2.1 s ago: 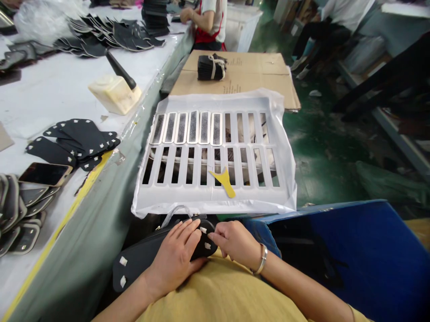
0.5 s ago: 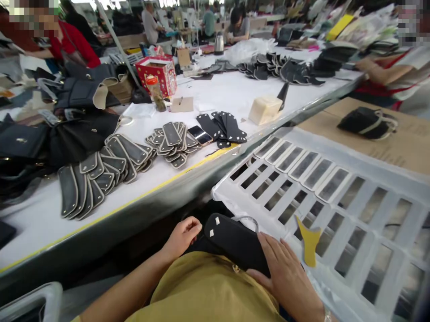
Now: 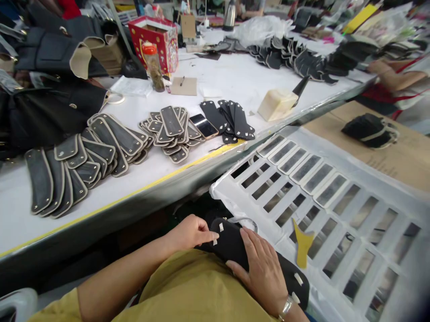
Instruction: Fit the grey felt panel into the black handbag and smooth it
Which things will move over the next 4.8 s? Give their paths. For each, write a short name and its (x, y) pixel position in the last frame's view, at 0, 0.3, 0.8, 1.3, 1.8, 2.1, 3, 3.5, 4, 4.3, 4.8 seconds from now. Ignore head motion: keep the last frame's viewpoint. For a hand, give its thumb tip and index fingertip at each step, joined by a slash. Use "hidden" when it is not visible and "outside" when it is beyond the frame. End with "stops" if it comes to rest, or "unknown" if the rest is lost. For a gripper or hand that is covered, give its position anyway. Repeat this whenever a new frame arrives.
black handbag: (232, 258) (230, 254) (231, 255) (223, 254) (216, 255) (216, 256) (235, 254) (232, 259) (239, 269) (240, 272) (246, 277)
left hand: (219, 235)/(206, 241) (218, 232)/(203, 239) (217, 232)/(203, 239) (215, 230)/(202, 234) (212, 227)/(201, 234) (210, 234)/(203, 235) (219, 222)/(219, 221) (219, 227)/(221, 217) (213, 259)/(225, 237) (215, 258)/(226, 233) (215, 260)/(227, 214)
right hand: (230, 260)/(241, 231) (228, 257)/(238, 229) (228, 257)/(236, 229) (226, 257)/(225, 235) (220, 260)/(215, 242) (219, 264)/(215, 243) (224, 256)/(232, 226) (224, 251)/(230, 226) (225, 260)/(232, 232) (227, 263)/(237, 232) (224, 257)/(235, 233)

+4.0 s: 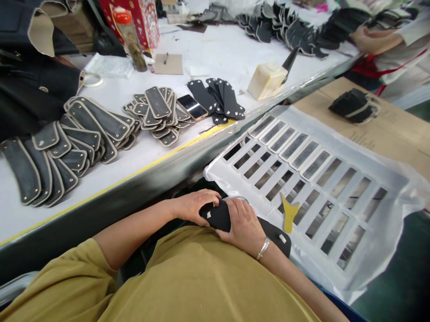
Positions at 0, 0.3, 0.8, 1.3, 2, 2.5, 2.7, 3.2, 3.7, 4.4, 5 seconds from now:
dark grey felt panel with white tabs: (243, 225) (243, 225) (244, 223) (245, 222) (245, 225) (242, 228) (244, 225) (251, 228) (261, 230) (259, 227) (257, 232)
black handbag: (232, 233) (233, 235) (238, 238) (240, 235) (237, 238) (236, 241) (238, 241) (254, 240) (261, 243) (262, 213) (250, 241)
left hand: (209, 227)/(219, 208) (210, 226)/(219, 205) (211, 227)/(219, 189) (210, 219)/(213, 192) (211, 208)/(216, 195) (211, 207)/(216, 195) (213, 207)/(215, 190) (264, 256)/(272, 242) (252, 241)/(265, 227) (240, 235)/(257, 215) (234, 240)/(255, 214)
right hand: (220, 227)/(225, 203) (222, 230)/(230, 204) (219, 225)/(228, 205) (220, 212)/(226, 203) (220, 200)/(226, 206) (233, 204)/(235, 205) (299, 220)/(292, 223) (302, 251)/(303, 266) (298, 254)/(300, 272) (300, 245)/(300, 263) (291, 251)/(298, 271)

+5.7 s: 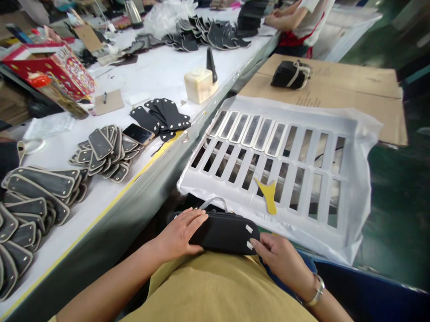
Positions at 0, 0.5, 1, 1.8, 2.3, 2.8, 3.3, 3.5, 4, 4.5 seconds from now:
black handbag: (214, 215) (215, 210) (215, 209) (229, 211) (228, 212) (227, 218) (227, 218) (227, 218) (223, 213) (223, 211)
left hand: (201, 245)/(210, 216) (200, 240)/(210, 216) (203, 241)/(214, 222) (227, 243)/(246, 226) (247, 250)/(256, 233) (249, 253)/(261, 237) (250, 254)/(264, 235) (252, 256)/(265, 232) (247, 254)/(257, 238) (247, 249)/(258, 235)
right hand: (251, 238)/(265, 253) (250, 236)/(263, 251) (251, 236)/(264, 251) (259, 236)/(267, 253) (260, 237)/(268, 252) (271, 243)/(272, 257) (266, 249)/(268, 263) (260, 249)/(264, 261) (260, 247)/(265, 259) (261, 240)/(263, 233)

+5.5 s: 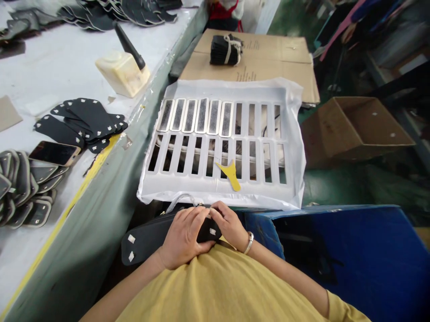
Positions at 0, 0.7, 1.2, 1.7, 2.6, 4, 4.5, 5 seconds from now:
dark grey felt panel with white tabs: (170, 233) (173, 243) (173, 243) (170, 241) (168, 236) (166, 246) (164, 243) (155, 252)
black handbag: (175, 213) (177, 222) (181, 252) (181, 257) (172, 251) (172, 271) (169, 272) (153, 282)
left hand: (210, 237)/(210, 211) (212, 253)/(219, 245) (194, 253)/(199, 233) (183, 258)/(184, 233) (172, 251)/(169, 232) (165, 271)/(172, 258) (160, 270)/(167, 258) (120, 279)/(120, 266)
right hand: (212, 209)/(210, 213) (216, 226)/(211, 217) (216, 234)/(210, 215) (211, 240)/(205, 207) (196, 248)/(187, 215) (196, 257)/(178, 254) (184, 262)/(169, 257) (160, 272)/(154, 258)

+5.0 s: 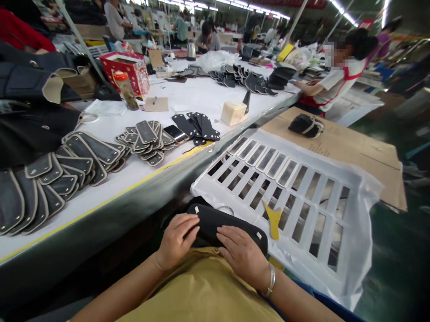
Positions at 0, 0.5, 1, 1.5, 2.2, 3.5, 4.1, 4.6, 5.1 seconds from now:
black handbag: (215, 246) (221, 241) (221, 240) (220, 246) (214, 242) (210, 232) (209, 243) (220, 253) (215, 258)
left hand: (197, 227)/(201, 219) (199, 209)/(200, 205) (200, 210)/(202, 205) (199, 212)/(201, 201) (198, 232)/(193, 201) (191, 207)/(196, 204) (192, 213)/(195, 206) (195, 214)/(195, 206) (193, 207)/(196, 208)
right hand: (221, 244)/(217, 231) (213, 214)/(209, 212) (224, 218)/(215, 210) (209, 213)/(204, 205) (196, 223)/(201, 200) (195, 227)/(196, 207) (220, 248)/(216, 232) (264, 241)/(260, 230) (274, 237)/(260, 233)

